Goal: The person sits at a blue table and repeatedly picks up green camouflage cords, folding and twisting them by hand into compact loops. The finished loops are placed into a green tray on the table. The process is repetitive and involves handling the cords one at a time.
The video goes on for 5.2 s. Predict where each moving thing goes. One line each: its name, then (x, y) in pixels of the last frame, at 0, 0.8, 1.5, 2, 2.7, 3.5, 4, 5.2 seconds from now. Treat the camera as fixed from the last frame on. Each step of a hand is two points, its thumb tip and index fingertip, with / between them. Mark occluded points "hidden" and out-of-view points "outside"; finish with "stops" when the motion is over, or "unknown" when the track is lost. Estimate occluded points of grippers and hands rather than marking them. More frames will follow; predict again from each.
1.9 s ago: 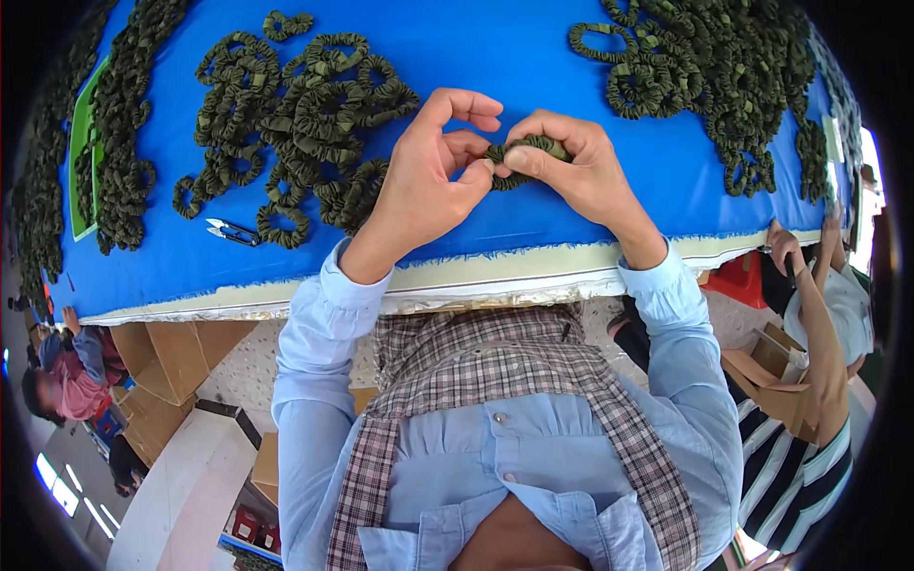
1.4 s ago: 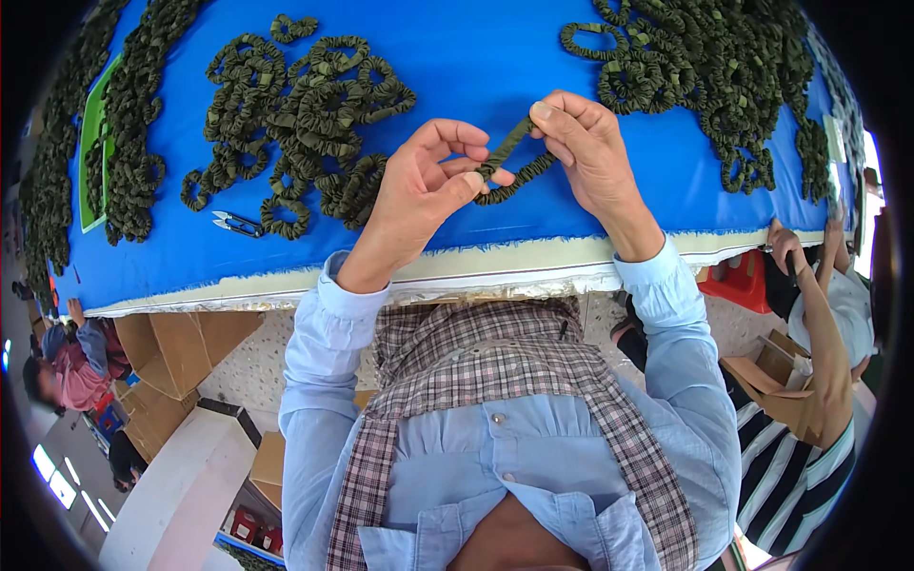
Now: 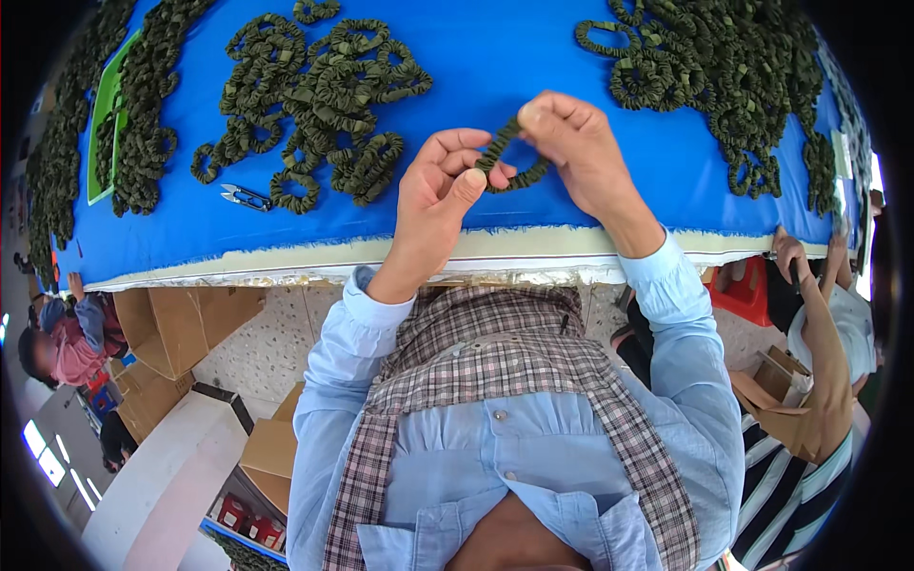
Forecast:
dark green ruched fabric loop: (514, 154) (508, 143) (508, 148) (510, 146) (502, 142) (507, 139) (516, 135) hidden
left hand: (485, 170)/(484, 141) (477, 114)/(479, 117) (478, 109)/(485, 119) (477, 112)/(483, 122) (529, 143)/(519, 122) (521, 141)/(519, 112) (505, 124)/(507, 103) (443, 119)/(447, 112)
right hand: (532, 115)/(521, 123) (550, 118)/(528, 93) (523, 130)/(516, 126) (531, 119)/(521, 126) (538, 108)/(520, 98) (552, 96)/(536, 94) (528, 110)/(528, 105) (482, 119)/(488, 103)

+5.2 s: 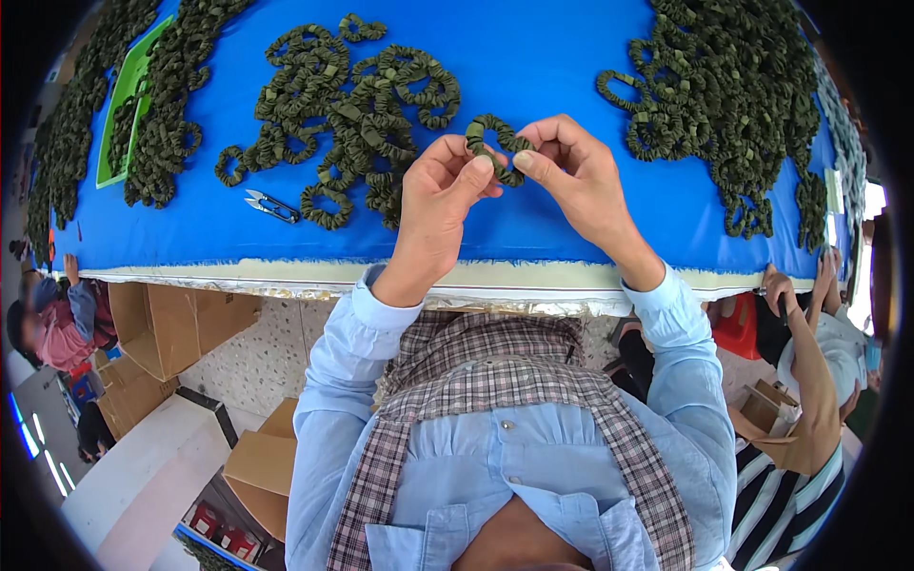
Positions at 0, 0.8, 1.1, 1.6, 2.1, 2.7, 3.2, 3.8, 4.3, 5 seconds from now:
dark green ruched fabric loop: (497, 150) (526, 201) (543, 195) (531, 196) (524, 205) (535, 194) (692, 106) hidden hidden hidden
dark green ruched fabric loop: hidden hidden hidden hidden hidden (415, 82) (415, 82) (424, 86) (530, 167) (536, 169)
left hand: (488, 155)/(487, 149) (512, 170)/(519, 160) (520, 173)/(526, 165) (524, 199)/(522, 183) (526, 215)/(536, 182) (530, 200)/(528, 188) (523, 199)/(521, 173) (483, 164)/(475, 139) (518, 163)/(514, 144) (524, 157)/(519, 149)
right hand: (518, 158)/(523, 144) (533, 195)/(538, 196) (587, 170)/(573, 193) (589, 173)/(589, 194) (549, 181)/(552, 210) (578, 158)/(580, 189) (720, 102)/(706, 98) (440, 80)/(446, 70) (540, 177)/(541, 136) (532, 172)/(534, 136)

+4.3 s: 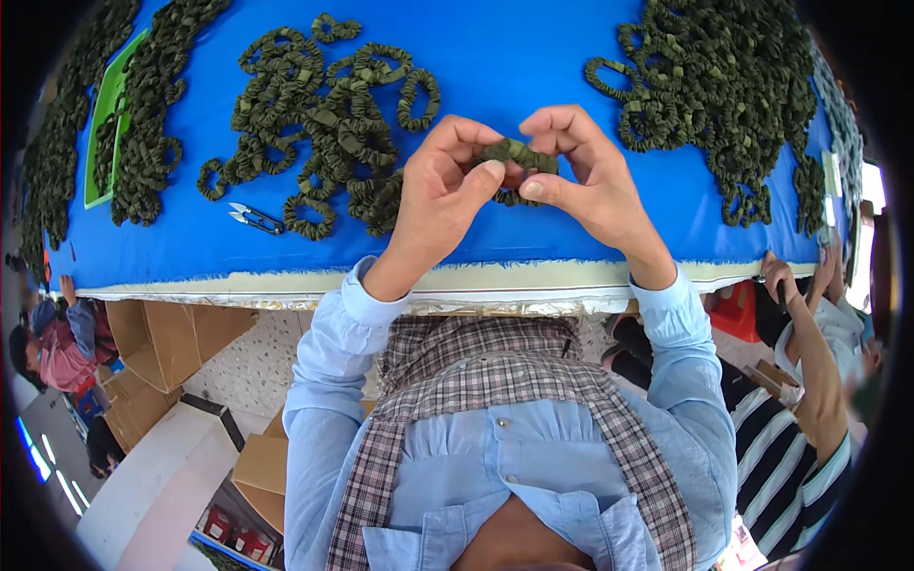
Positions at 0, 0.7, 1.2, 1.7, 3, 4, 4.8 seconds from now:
left hand: (503, 165)/(499, 143) (510, 157)/(505, 148) (476, 138)/(475, 145) (478, 140)/(482, 141) (490, 175)/(493, 170) (484, 163)/(481, 140) (499, 167)/(495, 165)
right hand: (527, 179)/(527, 134) (519, 172)/(521, 133) (571, 133)/(560, 117) (543, 144)/(532, 141) (543, 129)/(541, 139) (508, 162)/(504, 134) (513, 166)/(513, 152)

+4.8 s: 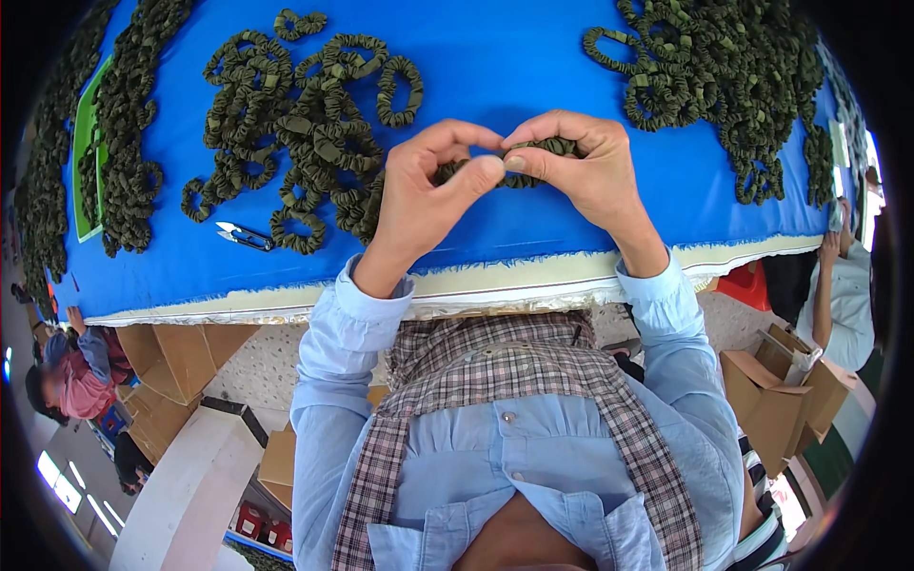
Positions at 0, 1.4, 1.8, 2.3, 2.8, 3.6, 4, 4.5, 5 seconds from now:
left hand: (495, 160)/(490, 158) (470, 144)/(467, 155) (469, 144)/(469, 160) (485, 154)/(480, 159) (470, 146)/(468, 162) (478, 144)/(474, 163) (455, 135)/(470, 157) (487, 145)/(483, 163) (473, 141)/(457, 164)
right hand: (510, 160)/(508, 142) (526, 149)/(519, 114) (506, 166)/(500, 148) (527, 158)/(519, 106) (501, 171)/(498, 146) (499, 173)/(498, 150) (520, 161)/(520, 147) (512, 162)/(508, 124) (534, 157)/(522, 125)

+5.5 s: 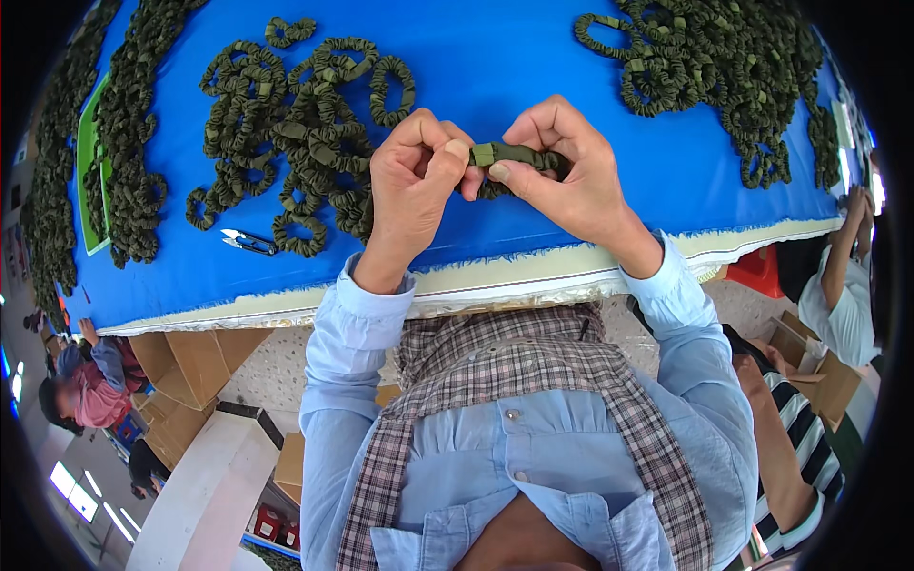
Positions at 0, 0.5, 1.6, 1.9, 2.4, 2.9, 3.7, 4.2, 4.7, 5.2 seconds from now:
dark green ruched fabric loop: (504, 166) (512, 165) (509, 164) (507, 165) (477, 139) (489, 142) (526, 154) hidden hidden hidden
dark green ruched fabric loop: (391, 91) (391, 91) (391, 91) (391, 91) (391, 91) (391, 91) (391, 91) (391, 91) (472, 98) (494, 120)
left hand: (460, 142)/(449, 160) (478, 146)/(479, 144) (470, 142)/(453, 132) (460, 136)/(453, 128) (448, 111)/(449, 106) (473, 117)/(480, 110) (503, 133)/(497, 124) (502, 137)/(500, 130) (434, 115)/(414, 103) (446, 111)/(457, 100)
right hand: (502, 166)/(509, 137) (508, 162)/(511, 146) (492, 166)/(487, 145) (495, 162)/(492, 144) (491, 132)/(486, 102) (500, 107)/(508, 127) (537, 125)/(545, 136) (552, 19)/(544, 5) (483, 71)/(495, 67) (522, 104)/(503, 89)

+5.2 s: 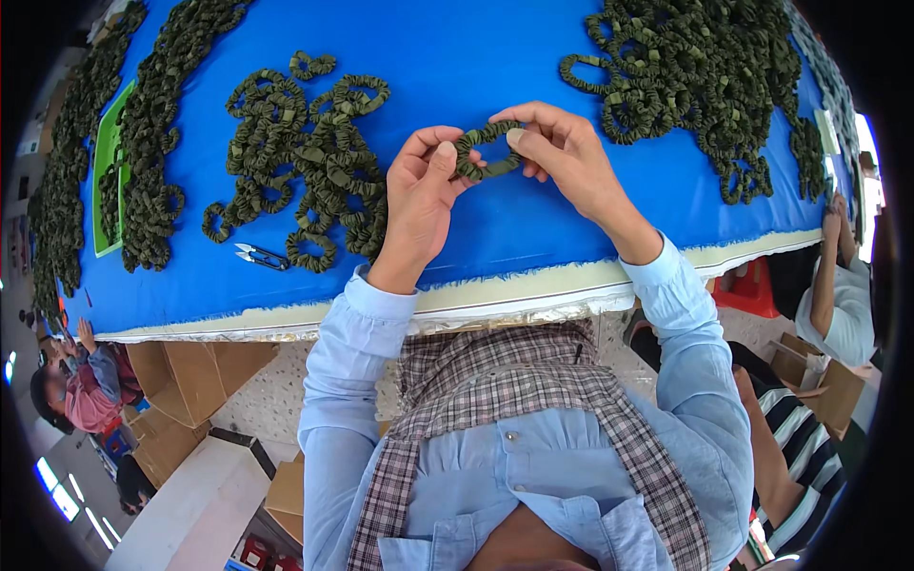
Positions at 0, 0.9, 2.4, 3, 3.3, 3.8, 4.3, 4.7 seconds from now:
dark green ruched fabric loop: (488, 150) (492, 168) (490, 184) (491, 175) (490, 186) (482, 186) (503, 172) (510, 178)
left hand: (448, 143)/(458, 134) (465, 155)/(472, 143) (471, 159)/(478, 151) (483, 174)/(475, 171) (479, 178)/(479, 160) (509, 186)/(496, 167) (465, 167)/(473, 160) (482, 171)/(488, 156)
right hand: (514, 136)/(497, 124) (500, 164)/(491, 152) (522, 156)/(518, 173) (535, 138)/(541, 156) (510, 157)/(515, 175) (512, 166)/(517, 183) (543, 144)/(542, 157) (544, 142)/(545, 159)

